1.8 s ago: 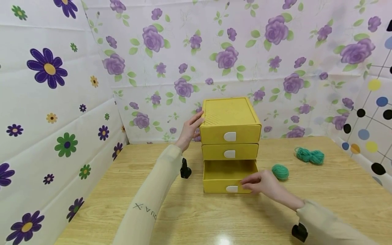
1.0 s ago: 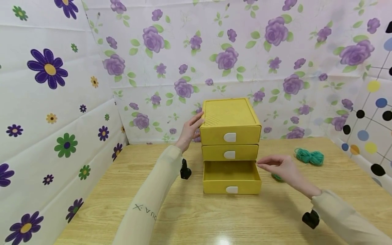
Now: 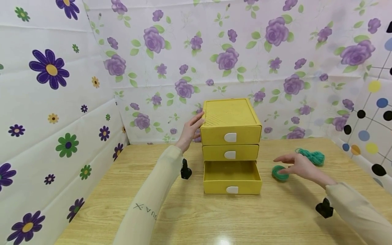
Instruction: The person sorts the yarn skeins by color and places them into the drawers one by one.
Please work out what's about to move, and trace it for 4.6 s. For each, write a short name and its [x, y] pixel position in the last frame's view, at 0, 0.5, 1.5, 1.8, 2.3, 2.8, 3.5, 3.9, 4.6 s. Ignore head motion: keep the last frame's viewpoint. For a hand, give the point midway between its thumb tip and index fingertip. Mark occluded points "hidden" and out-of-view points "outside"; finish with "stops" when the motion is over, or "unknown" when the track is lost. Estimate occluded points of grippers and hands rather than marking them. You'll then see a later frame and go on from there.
round green yarn ball: [281, 173] [281, 173] [275, 168] [269, 166] [254, 164] [240, 164] [224, 167] [218, 168] [213, 179]
right hand: [272, 165] [274, 170] [270, 165] [265, 163] [251, 162] [236, 162] [220, 165] [214, 166] [211, 167]

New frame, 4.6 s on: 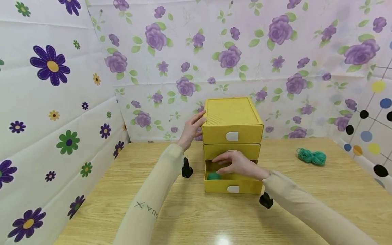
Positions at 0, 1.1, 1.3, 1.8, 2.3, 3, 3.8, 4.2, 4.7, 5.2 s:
right hand: [213, 166] [244, 164] [256, 159] [280, 152] [296, 150] [305, 150] [309, 156] [314, 158] [314, 156] [306, 154]

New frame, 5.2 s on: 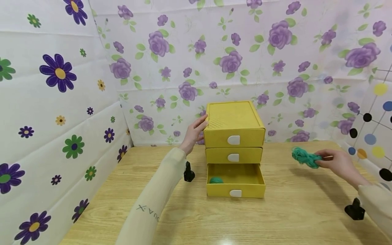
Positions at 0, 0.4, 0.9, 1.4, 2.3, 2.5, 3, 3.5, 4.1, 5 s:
long green yarn skein: [307, 158] [300, 161] [283, 165] [260, 168] [243, 170] [241, 170] [243, 178] stops
right hand: [309, 158] [302, 159] [286, 162] [265, 165] [249, 167] [248, 168] [247, 167] [242, 178] [239, 191] [236, 185]

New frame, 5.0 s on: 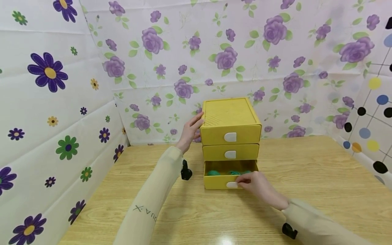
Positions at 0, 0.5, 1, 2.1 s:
yellow drawer with white tab: [232, 179] [232, 177] [232, 171] [231, 167]
right hand: [233, 182] [232, 179] [232, 172] [232, 166]

